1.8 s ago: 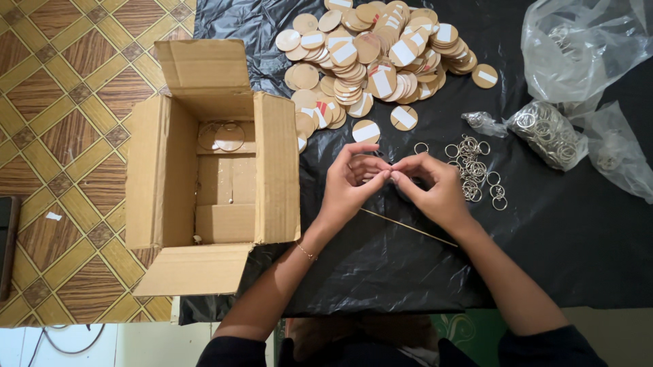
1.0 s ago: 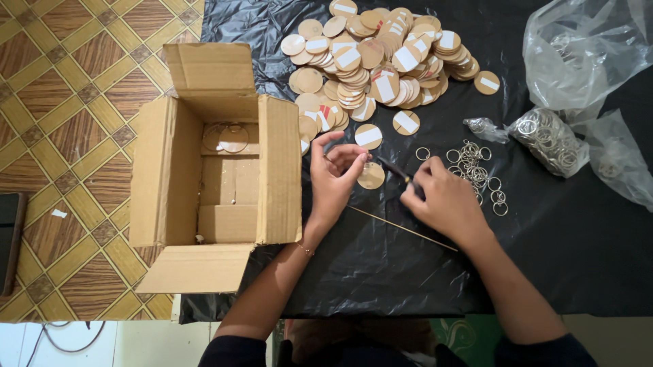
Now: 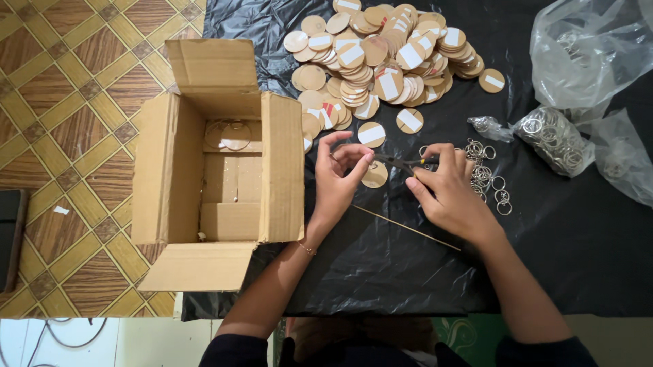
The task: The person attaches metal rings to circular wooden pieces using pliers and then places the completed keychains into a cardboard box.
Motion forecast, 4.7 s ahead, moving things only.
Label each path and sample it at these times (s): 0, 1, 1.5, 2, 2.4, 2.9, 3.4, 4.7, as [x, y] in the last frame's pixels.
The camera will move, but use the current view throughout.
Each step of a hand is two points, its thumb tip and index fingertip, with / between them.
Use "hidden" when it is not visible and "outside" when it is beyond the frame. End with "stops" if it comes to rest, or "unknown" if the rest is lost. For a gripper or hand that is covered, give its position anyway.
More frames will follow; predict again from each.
black pliers with yellow trim: [406, 165] [405, 166] [406, 165] [405, 164] [404, 164] [418, 156] [417, 161] [416, 169]
round wooden disc with white label: [374, 174] [374, 174] [374, 174] [374, 174] [374, 174] [374, 174] [366, 158] [371, 159]
metal key ring with short chain: [371, 164] [370, 167] [371, 166] [371, 167] [372, 165] [386, 158] [387, 165] [385, 170]
left hand: [371, 157]/[348, 131] [368, 157]/[350, 134] [369, 156]/[342, 146] [371, 156]/[342, 149] [371, 153]/[341, 147] [371, 170]/[362, 151] [372, 165]/[362, 151] [376, 160]/[378, 152]
right hand: [407, 181]/[419, 184] [409, 180]/[423, 187] [409, 178]/[423, 180] [413, 177]/[425, 176] [409, 176]/[421, 183] [428, 168]/[439, 184] [427, 168]/[441, 187] [425, 172]/[439, 195]

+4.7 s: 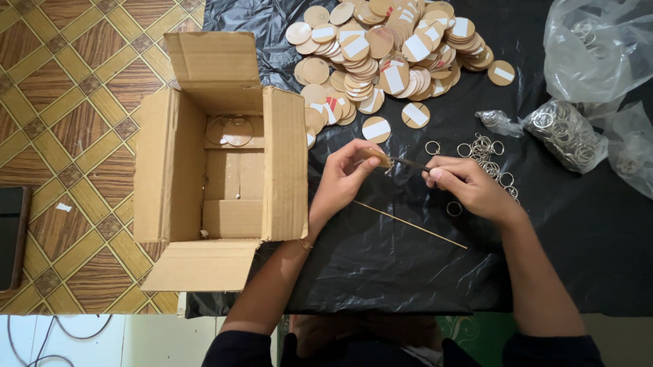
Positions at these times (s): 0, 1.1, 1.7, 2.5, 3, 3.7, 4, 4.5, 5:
black pliers with yellow trim: [421, 167] [405, 164] [410, 160] [412, 160] [407, 159] [412, 154] [396, 166] [393, 175] [394, 174]
round wooden disc with white label: [375, 157] [363, 155] [360, 154] [363, 159] [365, 155] [368, 200] stops
metal key ring with short chain: [390, 167] [378, 157] [377, 157] [379, 160] [376, 153] [376, 210] [376, 210] [376, 210] [391, 204]
left hand: [380, 157]/[383, 149] [377, 152]/[373, 145] [374, 156]/[365, 145] [379, 158]/[376, 150] [376, 155]/[373, 148] [351, 135]/[366, 138] [348, 137]/[365, 141] [353, 140]/[367, 146] [354, 141]/[368, 147]
right hand: [431, 170]/[445, 194] [408, 175]/[414, 184] [414, 174]/[430, 179] [415, 175]/[428, 178] [409, 173]/[424, 185] [413, 165]/[429, 174] [405, 176]/[414, 176] [400, 188]/[407, 180] [370, 214]/[370, 211]

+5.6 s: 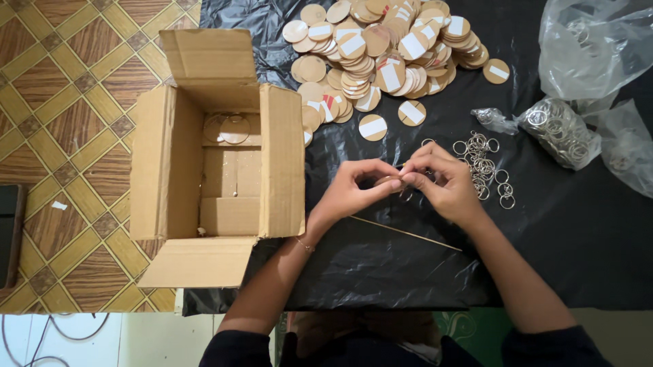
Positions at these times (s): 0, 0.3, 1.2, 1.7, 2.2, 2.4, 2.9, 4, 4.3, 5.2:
black pliers with yellow trim: hidden hidden hidden hidden [395, 169] [418, 163] [415, 158] [403, 161] stops
round wooden disc with white label: [388, 180] [385, 174] [389, 172] [388, 173] [356, 155] [358, 154] [360, 156] stops
metal key ring with short chain: [405, 193] [399, 182] [400, 174] [399, 175] [369, 151] [370, 151] [372, 152] stops
left hand: [399, 184]/[403, 174] [399, 176]/[399, 169] [396, 174]/[399, 169] [393, 172]/[396, 165] [367, 147]/[366, 144] [368, 149]/[367, 145] [371, 153]/[370, 148] [380, 157]/[379, 150] stops
right hand: [402, 175]/[402, 173] [401, 167]/[400, 165] [403, 169]/[405, 167] [407, 164]/[406, 164] [409, 186]/[421, 182] [415, 171]/[423, 175] [417, 172]/[406, 187] [403, 179]/[414, 181] [403, 178]/[414, 179] [403, 178]/[408, 179]

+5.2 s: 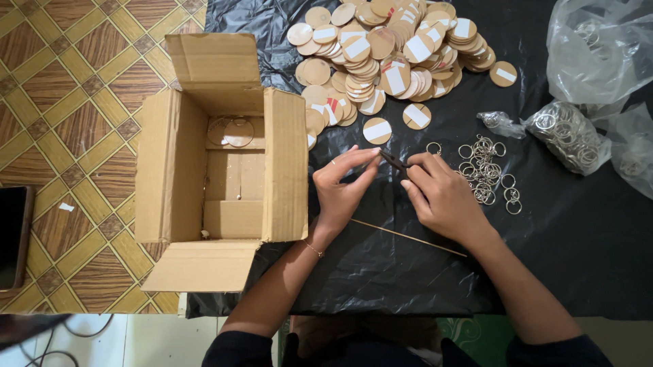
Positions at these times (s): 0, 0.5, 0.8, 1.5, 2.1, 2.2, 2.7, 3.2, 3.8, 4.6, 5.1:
black pliers with yellow trim: [403, 167] [406, 173] [404, 168] [404, 167] [419, 152] [422, 152] [413, 158] [410, 162] [409, 163] [411, 164] [414, 159]
right hand: [406, 182]/[412, 183] [406, 181]/[414, 192] [404, 182]/[416, 187] [404, 182]/[416, 184] [424, 167]/[407, 170] [426, 167]/[405, 170] [409, 173]/[423, 175] [408, 174]/[425, 181] [412, 176]/[425, 177] [412, 175]/[409, 183] [413, 173]/[424, 174]

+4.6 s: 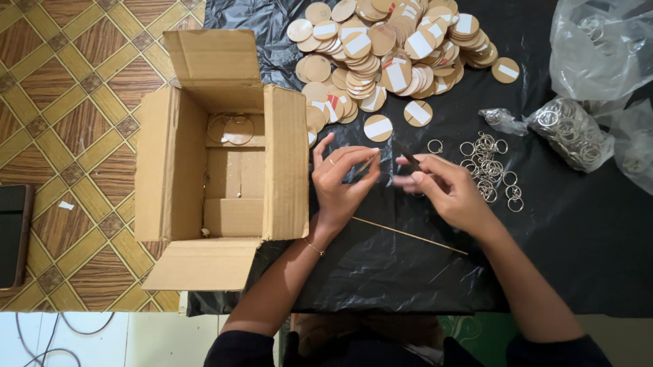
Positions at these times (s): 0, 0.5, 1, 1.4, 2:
right hand: [413, 173]/[409, 181] [414, 171]/[425, 171] [415, 171]/[427, 173] [416, 172]/[427, 175] [417, 175]/[430, 180]

